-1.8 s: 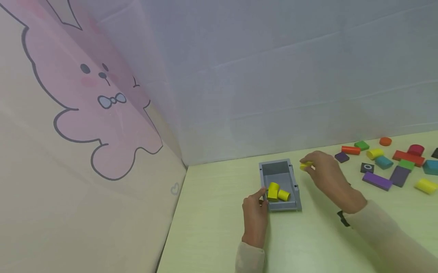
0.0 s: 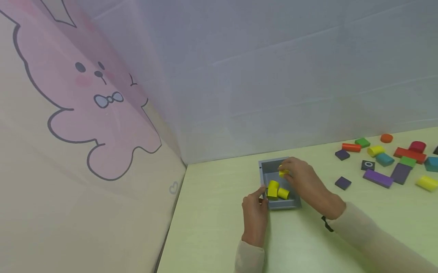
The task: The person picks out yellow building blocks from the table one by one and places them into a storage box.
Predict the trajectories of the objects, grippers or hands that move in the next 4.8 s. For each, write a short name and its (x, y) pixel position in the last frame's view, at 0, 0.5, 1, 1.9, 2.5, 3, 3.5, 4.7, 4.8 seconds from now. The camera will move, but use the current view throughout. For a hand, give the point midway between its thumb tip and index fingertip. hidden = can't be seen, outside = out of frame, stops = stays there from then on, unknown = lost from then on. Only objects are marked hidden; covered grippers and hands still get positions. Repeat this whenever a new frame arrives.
small yellow cylinder block: (283, 173) (280, 177) (279, 183) hidden hidden hidden hidden hidden hidden
right hand: (281, 176) (277, 180) (280, 184) (279, 188) (277, 188) stops

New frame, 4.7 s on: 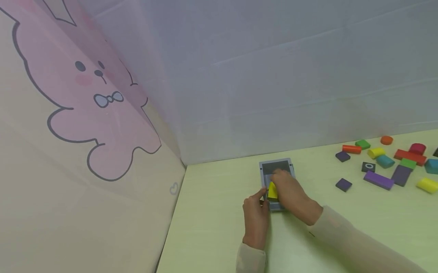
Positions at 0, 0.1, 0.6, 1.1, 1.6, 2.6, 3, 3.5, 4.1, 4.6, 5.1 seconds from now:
small yellow cylinder block: (376, 152) (376, 152) (376, 152) (376, 152) (376, 152) (376, 152) (376, 152) (376, 152) (373, 152) (371, 153) (364, 148)
right hand: (276, 188) (276, 187) (283, 176) (301, 168) (316, 163) (350, 151) (364, 151) (372, 150) (373, 154) (374, 153) (361, 148)

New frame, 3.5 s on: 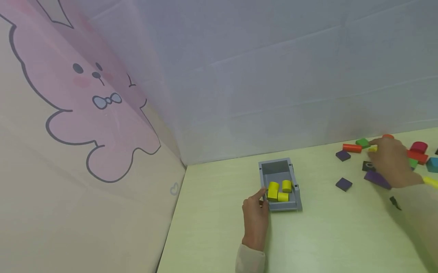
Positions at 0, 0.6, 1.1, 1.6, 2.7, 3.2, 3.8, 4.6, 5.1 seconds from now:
small yellow cylinder block: (374, 150) (373, 152) (371, 153) (363, 148) (312, 158) (294, 162) (279, 169) (272, 175) (271, 177)
right hand: (372, 149) (374, 153) (375, 153) (362, 148) (309, 160) (292, 165) (277, 171) (270, 175) (269, 177)

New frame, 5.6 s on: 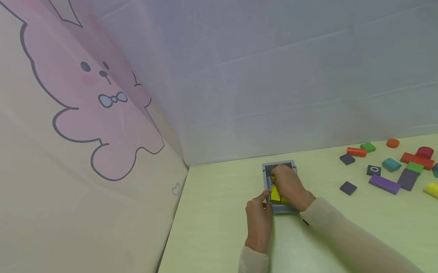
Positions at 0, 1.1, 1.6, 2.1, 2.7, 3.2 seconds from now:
right hand: (272, 180) (273, 180) (274, 178) (282, 175) (305, 170) (323, 171)

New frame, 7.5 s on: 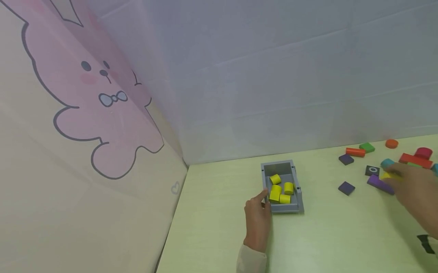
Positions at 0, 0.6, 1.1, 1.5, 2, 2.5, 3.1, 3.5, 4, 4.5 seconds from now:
longer yellow cylinder block: hidden (353, 171) (324, 168) (312, 167) (300, 168) (285, 172) (281, 176) hidden hidden hidden

